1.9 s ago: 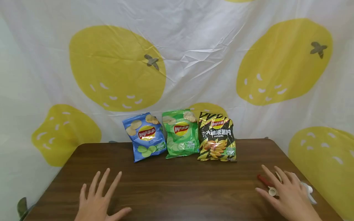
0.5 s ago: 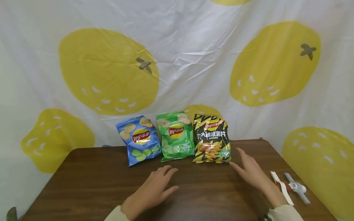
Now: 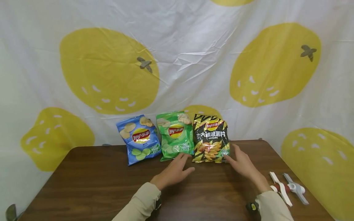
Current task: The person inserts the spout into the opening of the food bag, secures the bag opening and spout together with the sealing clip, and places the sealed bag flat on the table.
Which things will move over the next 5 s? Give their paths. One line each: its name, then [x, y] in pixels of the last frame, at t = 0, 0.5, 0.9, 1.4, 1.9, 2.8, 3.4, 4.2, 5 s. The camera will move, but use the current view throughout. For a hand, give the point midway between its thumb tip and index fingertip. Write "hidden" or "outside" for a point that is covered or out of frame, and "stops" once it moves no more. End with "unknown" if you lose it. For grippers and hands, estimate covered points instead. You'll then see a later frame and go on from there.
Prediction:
black and yellow Lay's chip bag: [211, 139] [211, 139] [211, 140] [213, 141] [204, 149] [178, 182] stops
red sealing clip: [261, 202] [261, 202] [261, 202] [261, 202] [261, 202] [261, 202] [261, 202] [261, 202] [247, 197]
white plastic spout: [274, 188] [274, 188] [274, 188] [274, 188] [274, 188] [274, 188] [274, 188] hidden [258, 196]
left hand: [194, 158] [200, 153] [201, 154] [203, 159] [195, 171] [168, 209] stops
right hand: [228, 147] [225, 148] [225, 151] [228, 153] [221, 160] [200, 194] [206, 195] [251, 176] [254, 189]

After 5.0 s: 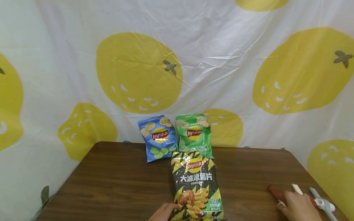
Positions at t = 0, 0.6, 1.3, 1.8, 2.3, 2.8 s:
red sealing clip: [279, 196] [263, 196] [221, 201] [203, 207] [199, 207] [198, 208]
white plastic spout: [282, 204] [264, 196] [236, 198] [210, 201] [208, 207] [209, 211]
left hand: [184, 211] [182, 208] [193, 193] [199, 203] [198, 206] [197, 208]
right hand: [275, 199] [253, 192] [217, 199] [201, 209] [202, 205] [202, 208]

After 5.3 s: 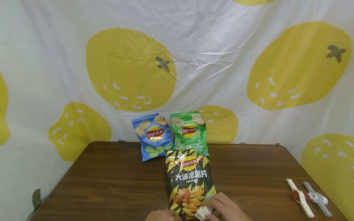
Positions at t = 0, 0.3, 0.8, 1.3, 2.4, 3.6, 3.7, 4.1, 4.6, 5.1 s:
black and yellow Lay's chip bag: [191, 183] [191, 183] [191, 183] [192, 183] [187, 175] [183, 188] [184, 188] [184, 187] [183, 186] [187, 184]
white plastic spout: [203, 213] [208, 189] [210, 172] [206, 176] [208, 175] [206, 169] stops
right hand: [204, 205] [210, 183] [213, 165] [210, 168] [210, 170] [208, 163] [207, 165] [203, 167] stops

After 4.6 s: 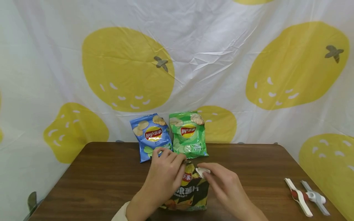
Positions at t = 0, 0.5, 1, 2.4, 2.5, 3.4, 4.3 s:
black and yellow Lay's chip bag: [183, 188] [187, 186] [192, 188] [189, 192] [189, 192] [190, 192] [186, 191]
left hand: [187, 160] [193, 162] [203, 168] [201, 168] [200, 167] [203, 170] [201, 167]

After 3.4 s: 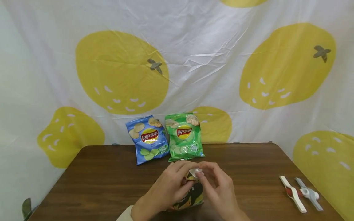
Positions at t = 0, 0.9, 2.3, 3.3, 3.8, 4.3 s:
black and yellow Lay's chip bag: [185, 192] [182, 191] [176, 191] stops
red sealing clip: hidden hidden hidden hidden [205, 215] [214, 181]
white plastic spout: [196, 173] [195, 170] [188, 167] stops
left hand: [198, 170] [196, 167] [192, 164] stops
right hand: [200, 168] [197, 165] [198, 178] unknown

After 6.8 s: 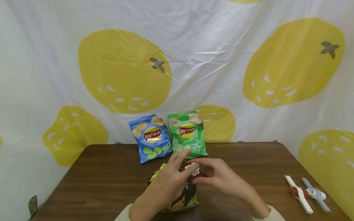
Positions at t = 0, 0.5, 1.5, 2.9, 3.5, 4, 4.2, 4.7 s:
black and yellow Lay's chip bag: [178, 192] [179, 191] [178, 189] [175, 189] [176, 188] [175, 185] [178, 185] [183, 184]
red sealing clip: [193, 176] [192, 175] [193, 173] [191, 174] [191, 173] [193, 171] [196, 169] [203, 167]
white plastic spout: [193, 169] [195, 169] [197, 170] [198, 173] [197, 173] [198, 168] [199, 165] [205, 162]
left hand: [193, 167] [191, 164] [181, 171] [186, 169] [185, 167] [174, 162] [171, 169] [177, 170]
right hand: [192, 169] [193, 170] [195, 170] [191, 173] [191, 172] [195, 168] [198, 165] [205, 177]

